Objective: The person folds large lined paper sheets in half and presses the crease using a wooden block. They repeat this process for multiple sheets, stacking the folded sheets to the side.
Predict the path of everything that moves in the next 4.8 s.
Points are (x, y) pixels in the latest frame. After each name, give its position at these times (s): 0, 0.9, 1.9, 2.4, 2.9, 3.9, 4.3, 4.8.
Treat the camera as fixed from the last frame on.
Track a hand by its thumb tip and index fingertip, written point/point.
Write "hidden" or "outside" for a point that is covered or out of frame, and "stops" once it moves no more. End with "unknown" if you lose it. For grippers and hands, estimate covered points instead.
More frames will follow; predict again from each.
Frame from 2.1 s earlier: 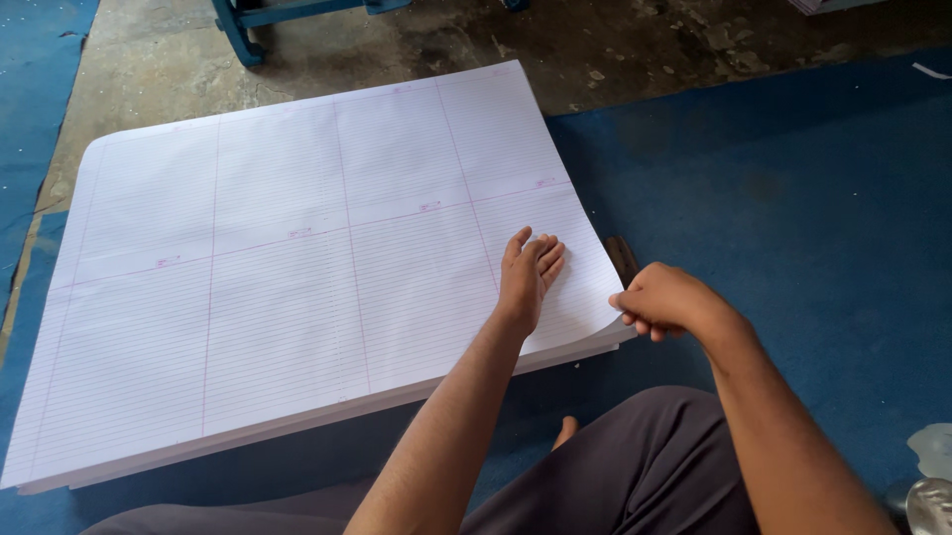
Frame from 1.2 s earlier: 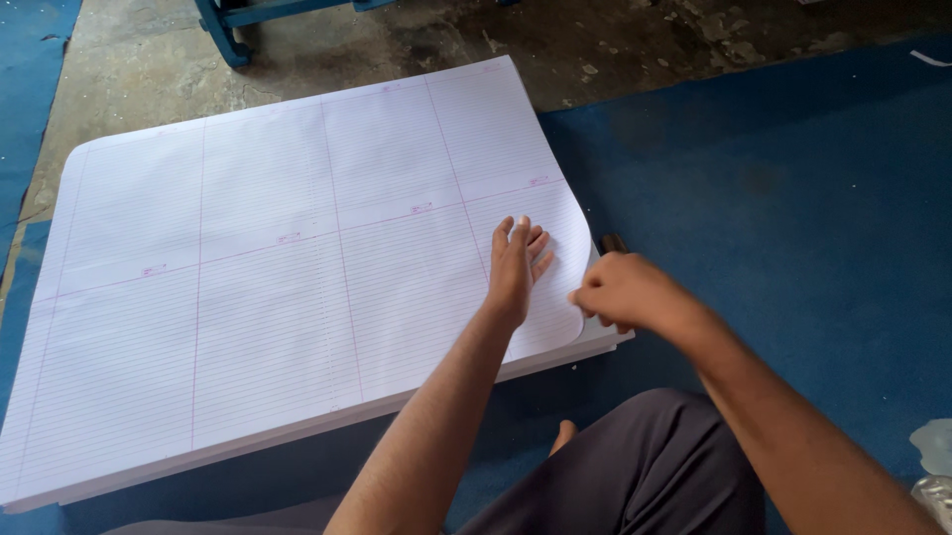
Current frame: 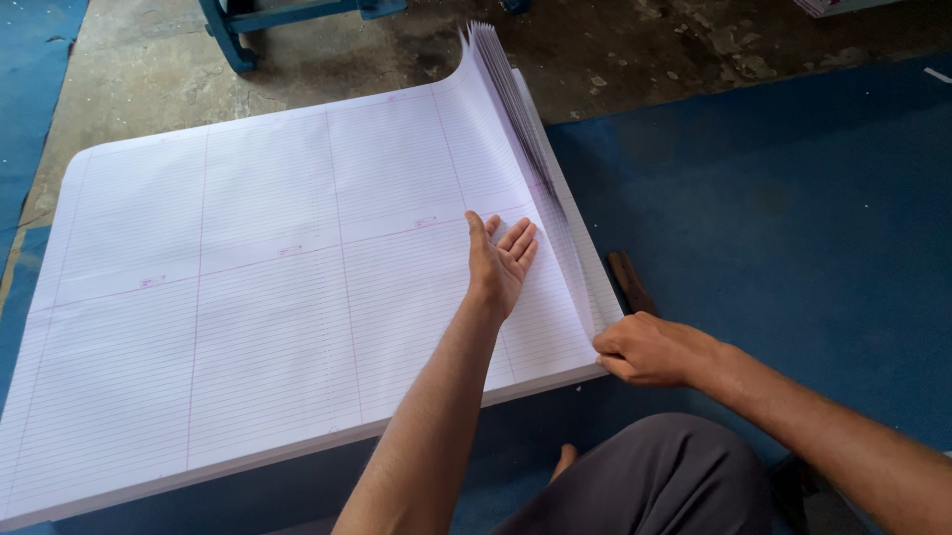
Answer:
left hand: (468, 218)/(496, 221) (507, 194)/(500, 204) (526, 209)/(533, 217) (532, 212)/(528, 233) (527, 230)/(500, 187) (536, 214)/(531, 213) (533, 215)/(536, 219) (524, 220)/(512, 212)

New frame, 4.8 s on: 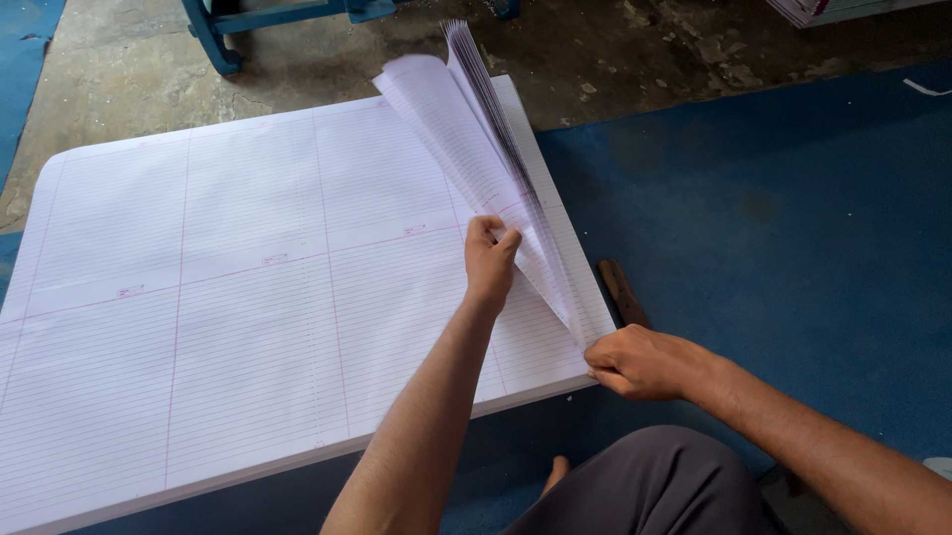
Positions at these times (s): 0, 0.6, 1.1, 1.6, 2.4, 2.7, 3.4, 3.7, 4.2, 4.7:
bunch of large lined paper sheets: (309, 267) (307, 268) (307, 269) (311, 265) (312, 264) (313, 264) (312, 265) (318, 267) (323, 268) (329, 268)
left hand: (517, 227)/(504, 219) (528, 222)/(527, 226) (523, 225)/(528, 230) (524, 221)/(528, 229) (517, 219)/(523, 231) (516, 216)/(516, 207) (510, 215)/(492, 209) (567, 267)/(583, 268) (533, 375)/(567, 387) (336, 427)/(358, 413)
right hand: (590, 373)/(620, 385) (589, 373)/(617, 386) (590, 374)/(620, 384) (598, 369)/(627, 358) (552, 247)/(559, 259) (569, 247)/(570, 269) (582, 256)/(582, 266) (586, 254)/(589, 261) (594, 249)/(593, 253) (596, 250)/(596, 251)

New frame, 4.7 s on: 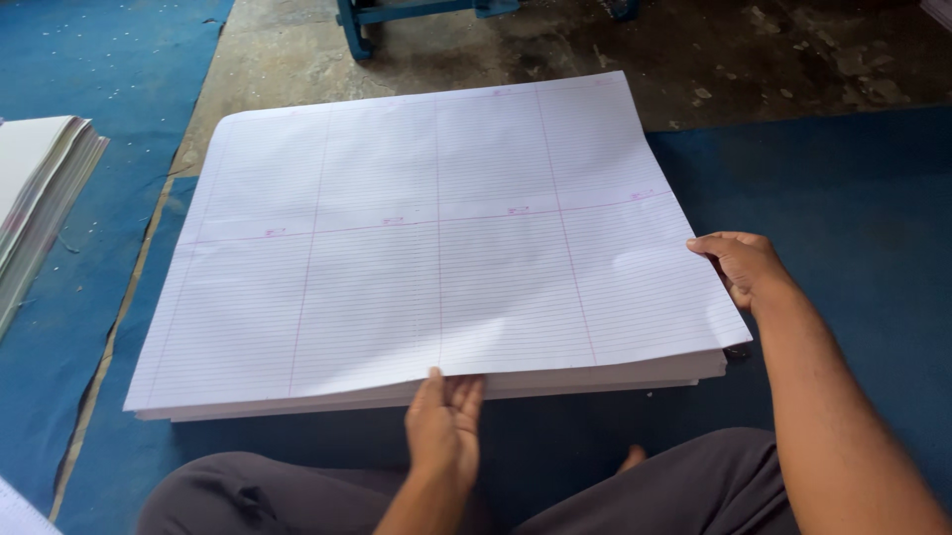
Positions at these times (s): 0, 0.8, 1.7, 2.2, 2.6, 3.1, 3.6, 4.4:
bunch of large lined paper sheets: (436, 232) (437, 228) (436, 227) (436, 225) (442, 227) (476, 225) (510, 224) (484, 227)
left hand: (431, 372)/(446, 366) (185, 372)/(195, 370) (147, 326)/(137, 337) (152, 287)/(150, 296) (154, 292)/(157, 299) (195, 291)/(195, 295) (230, 296)/(232, 302) (244, 291)/(232, 301)
right hand: (693, 242)/(690, 244) (690, 249)/(691, 254) (690, 239)/(689, 250) (679, 233)/(682, 240) (689, 227)/(692, 232) (728, 227)/(734, 231) (767, 225)/(772, 231) (639, 200)/(647, 205)

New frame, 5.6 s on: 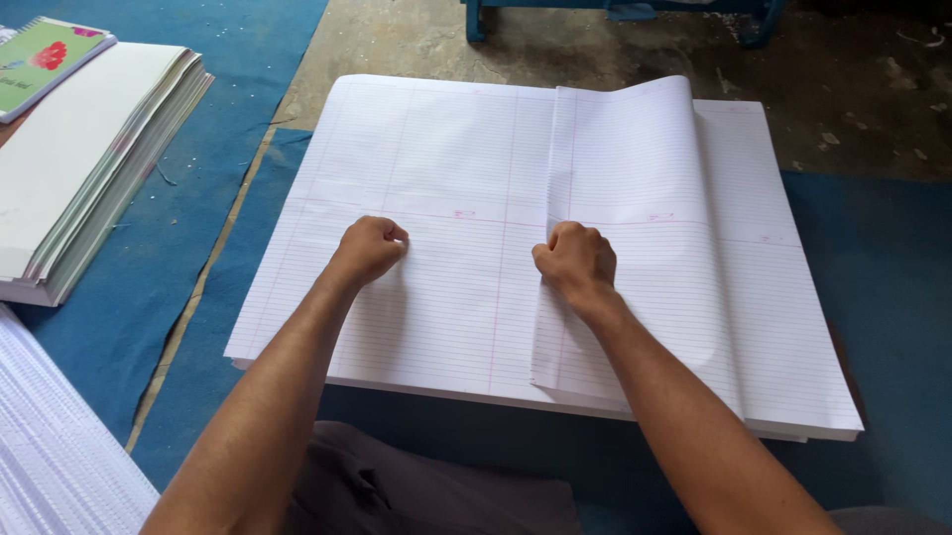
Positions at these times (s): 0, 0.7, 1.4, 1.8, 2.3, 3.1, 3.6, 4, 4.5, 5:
bunch of large lined paper sheets: (580, 238) (538, 239) (521, 242) (508, 244) (486, 243) stops
left hand: (402, 249)/(404, 244) (460, 234)/(439, 243) (424, 229)/(414, 229) (407, 232)/(396, 229) (369, 236)/(361, 238) (363, 236)/(358, 239) (362, 238)/(337, 217) (361, 237)/(334, 218) (357, 239)/(334, 224) (364, 240)/(369, 235)
right hand: (544, 253)/(552, 262) (450, 249)/(456, 252) (541, 216)/(549, 209) (601, 220)/(632, 200) (587, 236)/(621, 205) (582, 246)/(621, 209) (596, 229)/(619, 204) (598, 230)/(616, 204) (594, 240)/(615, 208) (584, 246)/(612, 207)

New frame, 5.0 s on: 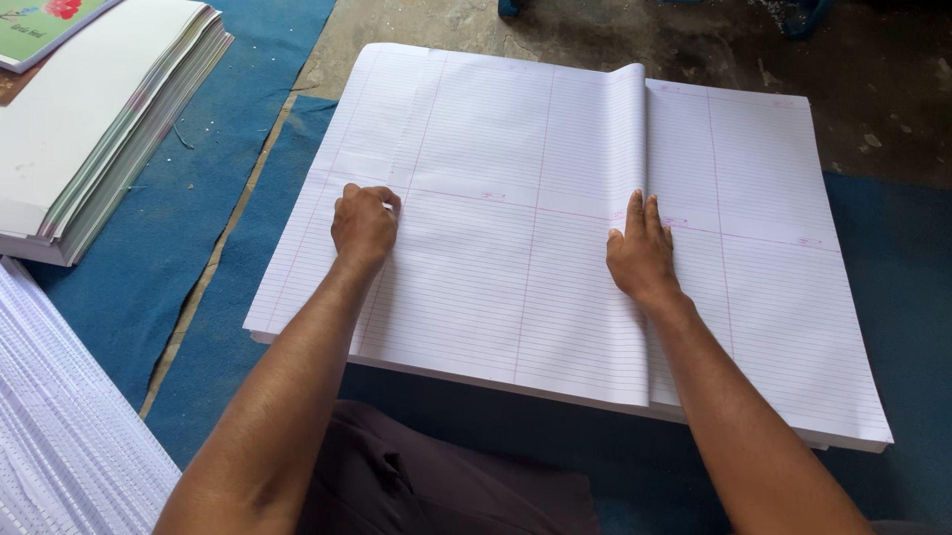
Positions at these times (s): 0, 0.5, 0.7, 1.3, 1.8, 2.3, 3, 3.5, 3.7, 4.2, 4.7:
dark brown wooden block: hidden hidden hidden hidden (864, 385) (853, 377) (895, 307) (776, 262) (720, 264) (632, 285) (630, 288)
left hand: (390, 211)/(395, 207) (462, 223)/(453, 198) (446, 214)/(483, 194) (507, 264)/(486, 213) (493, 248)/(528, 199) (500, 253)/(530, 199) (500, 255)/(529, 200) (539, 274)/(527, 203) stops
right hand: (612, 232)/(644, 194) (621, 218)/(648, 187) (662, 212)/(673, 194) (809, 265)/(788, 242) (857, 306)/(850, 284) (842, 355)/(850, 342) (874, 316)/(889, 317) (760, 270)/(764, 256) (715, 270)/(706, 247) (634, 299)/(606, 265) (637, 303)/(612, 269)

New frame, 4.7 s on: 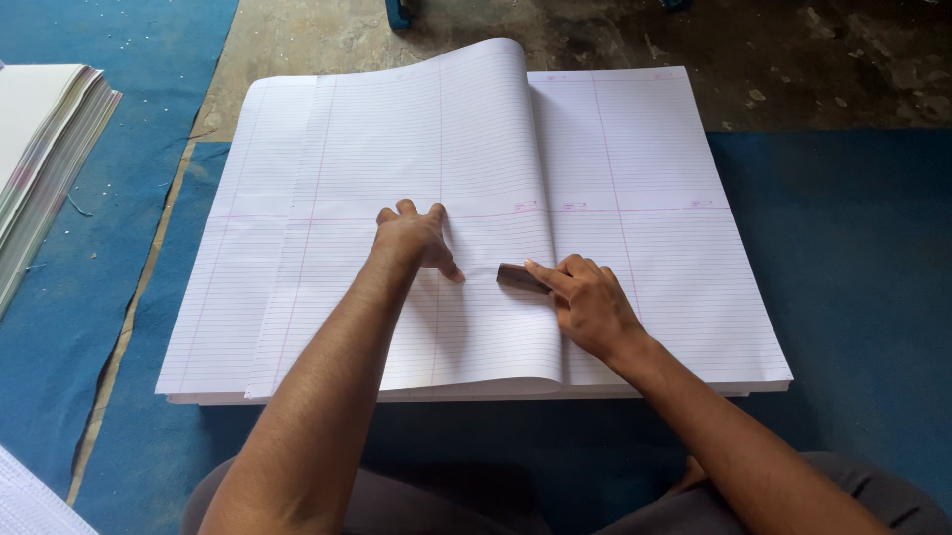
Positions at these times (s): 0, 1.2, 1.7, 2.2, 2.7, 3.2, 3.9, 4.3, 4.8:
dark brown wooden block: (541, 284) (545, 202) (540, 170) (534, 140) (534, 110) (531, 88) (530, 99) (535, 128) (543, 174)
right hand: (557, 294)/(527, 266) (557, 212)/(540, 183) (552, 182)/(537, 152) (547, 157)/(534, 126) (546, 130)/(542, 97) (543, 108)/(543, 77) (543, 115)/(537, 85) (548, 148)/(540, 113) (551, 188)/(541, 155)

